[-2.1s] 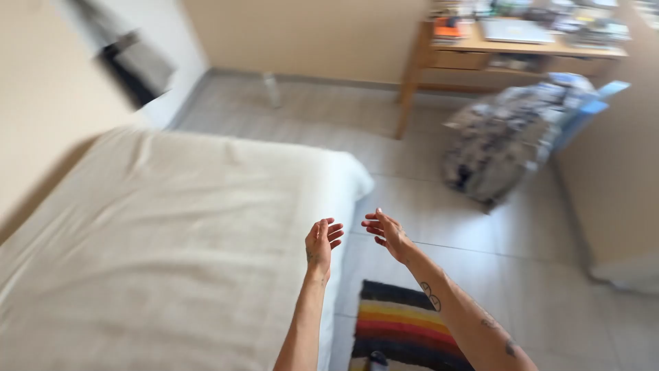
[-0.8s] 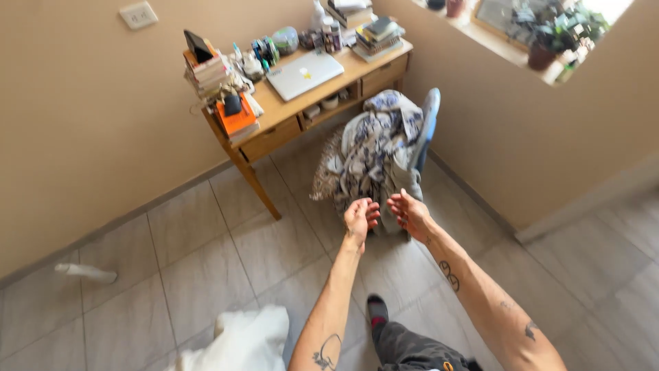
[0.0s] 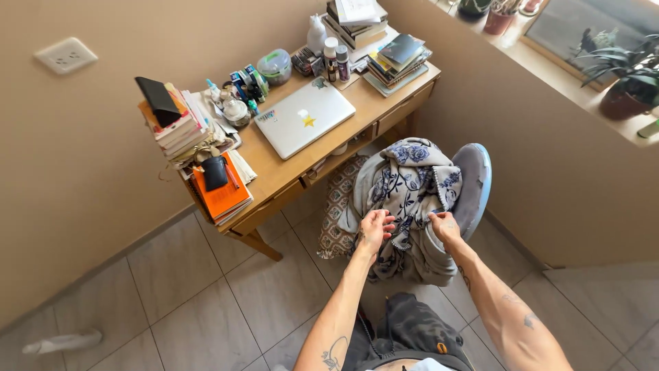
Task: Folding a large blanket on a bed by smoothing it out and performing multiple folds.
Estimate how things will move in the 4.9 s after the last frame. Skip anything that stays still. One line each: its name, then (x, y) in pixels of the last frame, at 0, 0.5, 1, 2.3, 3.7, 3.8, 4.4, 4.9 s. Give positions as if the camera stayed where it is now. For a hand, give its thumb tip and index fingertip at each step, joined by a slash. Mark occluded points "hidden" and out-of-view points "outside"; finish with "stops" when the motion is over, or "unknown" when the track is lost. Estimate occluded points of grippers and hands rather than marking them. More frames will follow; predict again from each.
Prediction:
white blanket with blue birds and flowers: (410, 194) (411, 196) (410, 178) outside outside outside hidden outside
left hand: (382, 211)/(389, 212) (385, 199)/(390, 200) (408, 171)/(385, 176) outside outside outside unknown
right hand: (428, 213)/(437, 217) (430, 205)/(439, 201) (401, 202)/(391, 193) outside outside outside unknown

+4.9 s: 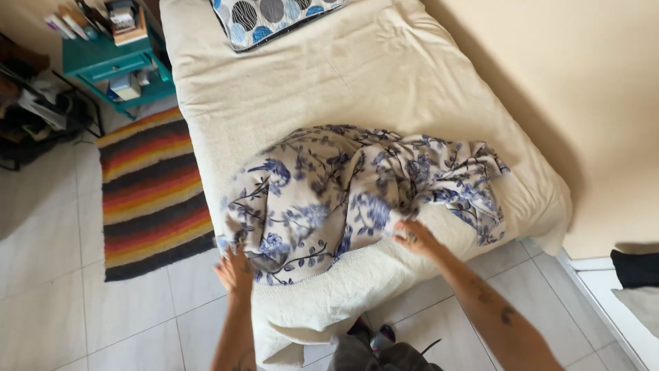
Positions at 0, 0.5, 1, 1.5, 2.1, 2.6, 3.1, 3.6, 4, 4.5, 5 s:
white blanket with blue birds and flowers: (345, 191) (345, 189) (349, 183) (368, 177) (389, 190) (397, 191) (413, 196) (403, 191) (414, 192) (434, 175) (421, 170)
left hand: (247, 259)/(242, 246) (368, 265)/(364, 254) (419, 229)/(416, 217) (454, 219)/(454, 218) (475, 246)/(475, 244) (469, 241)/(471, 241) (489, 197)/(489, 195) (465, 128)/(462, 124) (500, 129)/(490, 141) (481, 79)/(471, 76) (470, 88)/(474, 77)
right hand: (393, 238)/(396, 230) (389, 236)/(390, 236) (421, 223)/(422, 227) (454, 209)/(448, 212) (509, 157)/(494, 164) (503, 198)/(498, 191) (550, 223)/(557, 225) (491, 132)/(503, 128) (510, 150)/(511, 145) (526, 143)/(530, 144) (539, 150)/(526, 158)

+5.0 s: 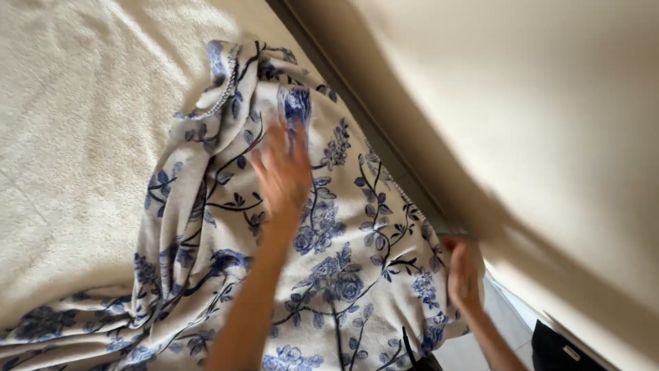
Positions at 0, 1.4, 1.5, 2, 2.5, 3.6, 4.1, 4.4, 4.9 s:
white blanket with blue birds and flowers: (288, 253) (236, 293) (236, 293) (229, 292) (195, 322) outside (167, 365) outside outside
left hand: (295, 153)/(298, 120) outside outside outside outside outside outside outside outside
right hand: (460, 248)/(442, 244) outside outside outside outside outside outside outside outside

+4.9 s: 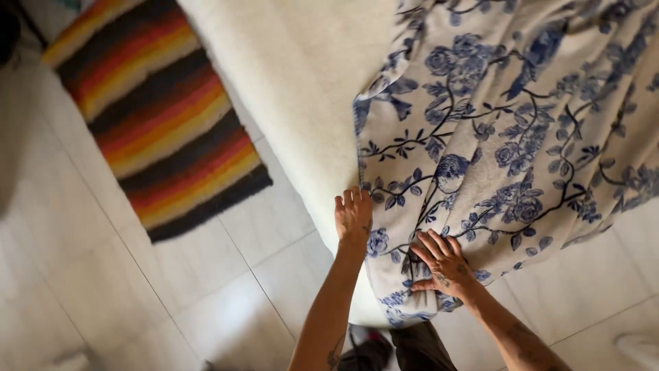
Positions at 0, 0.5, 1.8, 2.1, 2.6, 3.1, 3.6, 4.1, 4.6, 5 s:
white blanket with blue birds and flowers: (499, 144) (494, 155) (455, 176) (441, 156) (412, 154) (401, 134) (404, 134) (415, 130) (419, 134) (402, 138)
left hand: (360, 198)/(362, 196) (332, 189)/(351, 168) (370, 57)/(371, 61) (265, 84)/(273, 88) (208, 95)/(208, 95) (288, 162)/(310, 151) (305, 213)/(315, 207) (304, 223)/(307, 220) (320, 237)/(322, 232) (291, 233)/(299, 238)
right hand: (410, 289)/(410, 243) (403, 292)/(410, 236) (370, 102)/(375, 102) (292, 123)/(297, 120) (238, 122)/(253, 112) (378, 297)/(369, 300) (364, 341)/(355, 344) (406, 324)/(388, 331) (346, 363)/(344, 370) (376, 357)/(375, 365)

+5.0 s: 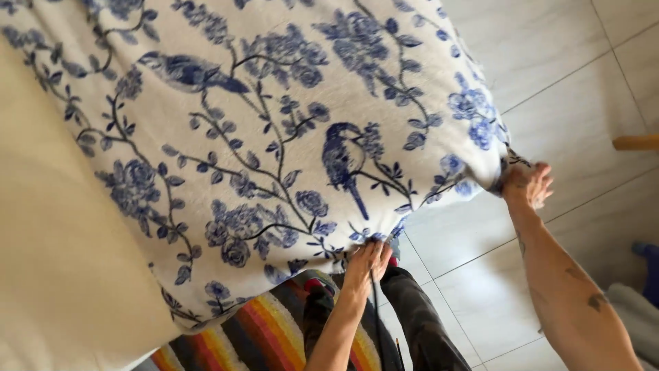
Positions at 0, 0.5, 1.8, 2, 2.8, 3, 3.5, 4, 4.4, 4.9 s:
white blanket with blue birds and flowers: (283, 134) (268, 126) (221, 175) (220, 177) (373, 53) (373, 53) (373, 53) (130, 15) (49, 12) (65, 20)
left hand: (380, 257)/(385, 248) (191, 270)/(175, 261) (196, 326)/(193, 324) (194, 343)/(199, 340) (76, 194)/(58, 177) (44, 158)/(31, 140) (62, 149)/(33, 129) stops
right hand: (527, 167)/(536, 167) (246, 233)/(243, 206) (193, 286)/(195, 241) (195, 287)/(195, 241) (213, 280)/(202, 241) (237, 277)/(240, 240) (73, 177)/(67, 152) (86, 28)/outside outside/(25, 7) (33, 60)/(51, 56)

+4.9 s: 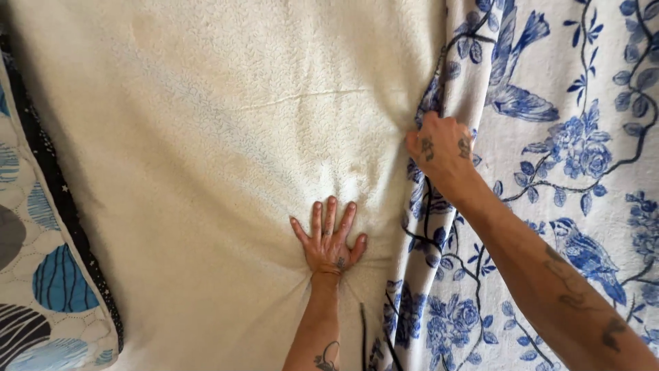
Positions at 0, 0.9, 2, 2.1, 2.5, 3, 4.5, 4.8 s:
white blanket with blue birds and flowers: (546, 175) (504, 176) (545, 285) (547, 292) (556, 277) (638, 221) stops
left hand: (362, 233)/(356, 204) (308, 237)/(331, 201) outside/(359, 364) outside outside outside outside outside
right hand: (408, 136)/(425, 140) (404, 265)/(428, 238) outside outside outside outside outside outside

